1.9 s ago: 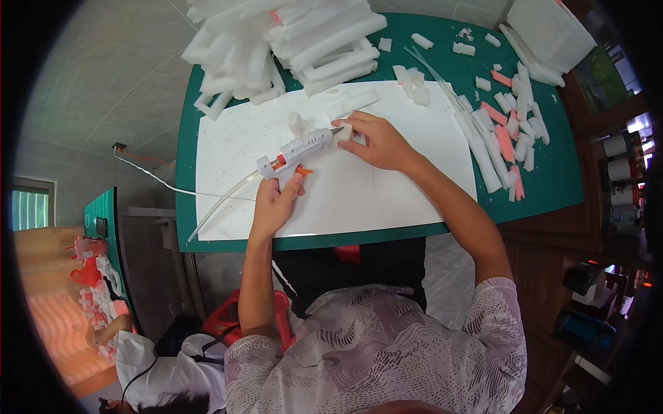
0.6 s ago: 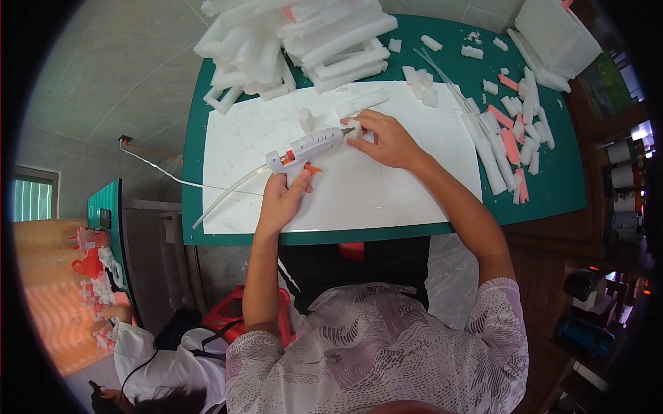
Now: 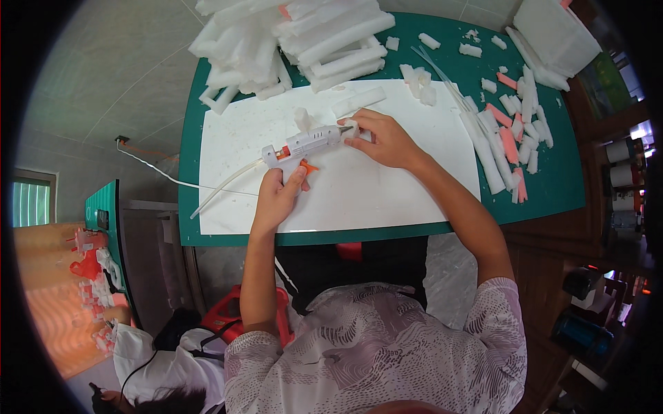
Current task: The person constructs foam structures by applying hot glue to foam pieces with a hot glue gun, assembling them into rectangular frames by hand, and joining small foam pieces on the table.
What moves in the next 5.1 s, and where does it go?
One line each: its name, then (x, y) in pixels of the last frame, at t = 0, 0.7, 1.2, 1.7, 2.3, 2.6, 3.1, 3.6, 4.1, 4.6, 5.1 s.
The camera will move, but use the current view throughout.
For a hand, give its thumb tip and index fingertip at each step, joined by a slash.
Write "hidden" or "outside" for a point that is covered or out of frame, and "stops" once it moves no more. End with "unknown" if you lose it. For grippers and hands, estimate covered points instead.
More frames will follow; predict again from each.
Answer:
white hot glue gun: (300, 147) (300, 144) (299, 144) (267, 147) (254, 145) (255, 146) (257, 146) (258, 147) stops
left hand: (300, 165)/(304, 169) (298, 164)/(302, 166) (299, 164)/(303, 166) (273, 164)/(278, 162) (255, 162)/(262, 166) (254, 163)/(262, 166) (257, 163)/(264, 169) (260, 165)/(264, 172) (261, 165)/(260, 176) (263, 166)/(264, 174) (263, 166)/(265, 173)
right hand: (347, 140)/(340, 123) (348, 140)/(344, 125) (348, 140)/(345, 126) (348, 136)/(341, 106) (353, 133)/(346, 107) (351, 134)/(344, 109) stops

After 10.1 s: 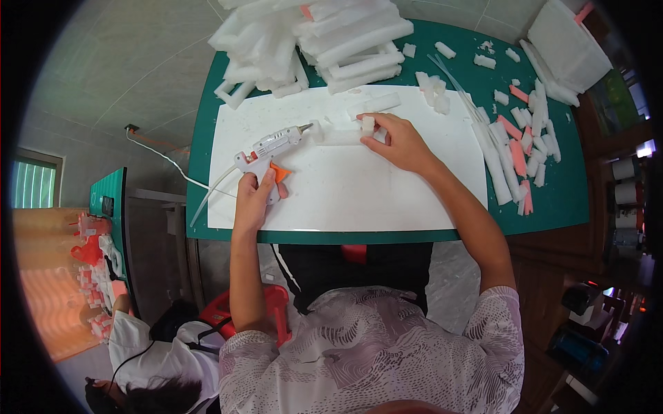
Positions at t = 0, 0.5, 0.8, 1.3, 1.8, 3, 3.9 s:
white hot glue gun: (267, 148) (265, 148) (265, 149) (265, 148) (268, 146) (273, 151) (253, 159)
left hand: (270, 169)/(275, 169) (268, 168)/(273, 168) (269, 168)/(273, 169) (269, 169)/(274, 169) (271, 168)/(275, 168) (276, 171)/(277, 174) (260, 176)/(261, 168)

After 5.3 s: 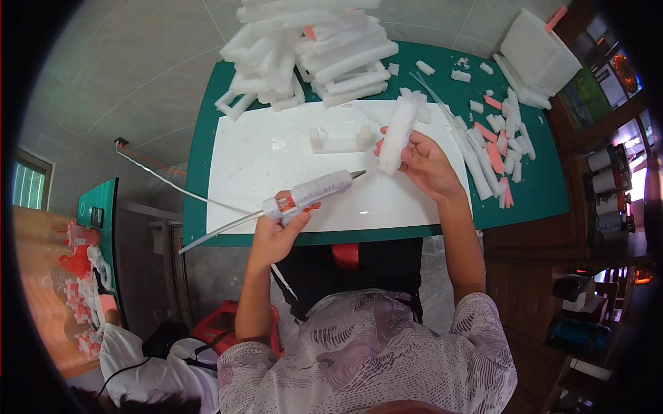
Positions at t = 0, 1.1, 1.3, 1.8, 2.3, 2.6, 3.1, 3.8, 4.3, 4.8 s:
white hot glue gun: (306, 195) (306, 200) (306, 200) (300, 200) (292, 196) (290, 184) (295, 183) (298, 186) (292, 182) (273, 187)
long white foam strip: (397, 136) (382, 150) (383, 151) (384, 154) (385, 161) (367, 181) (359, 188) (363, 187) (363, 190) (380, 178)
left hand: (304, 213)/(303, 192) (305, 219)/(303, 210) (304, 219)/(302, 211) (299, 219)/(297, 211) (294, 214)/(292, 205) (294, 204)/(293, 189) (299, 204)/(298, 189) (300, 207)/(298, 193) (296, 204)/(292, 191) (273, 206)/(271, 188)
right hand: (403, 149)/(384, 128) (378, 170)/(368, 140) (379, 171)/(369, 142) (380, 171)/(370, 143) (382, 177)/(369, 149) (370, 199)/(354, 173) (364, 205)/(347, 181) (367, 204)/(350, 179) (368, 207)/(349, 182) (382, 197)/(368, 171)

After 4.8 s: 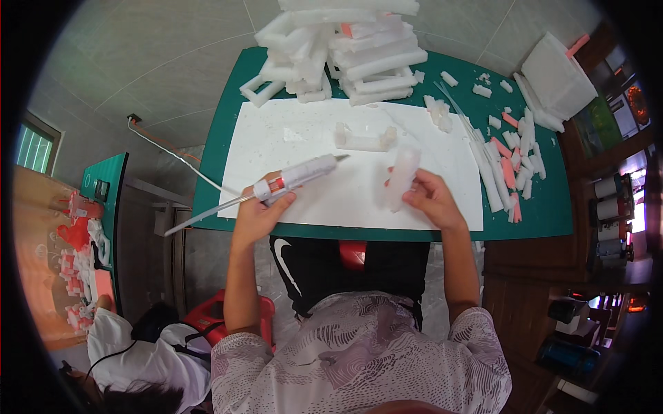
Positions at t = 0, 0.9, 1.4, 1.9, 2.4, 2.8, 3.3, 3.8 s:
white hot glue gun: (293, 177) (264, 169) stops
long white foam strip: (401, 179) (416, 113) (402, 114) (372, 121) (364, 125) stops
left hand: (291, 196)/(291, 178) (252, 185)/(251, 164) (247, 187)/(250, 163) (246, 189)/(248, 164) (296, 145)/(298, 131) (339, 116)/(334, 117) stops
right hand: (401, 198)/(389, 172) (413, 128)/(414, 107) (406, 130)/(403, 107) (388, 130)/(374, 110) (385, 132)/(371, 115) (380, 133)/(366, 118) (387, 115)/(385, 101) (387, 121)/(387, 116)

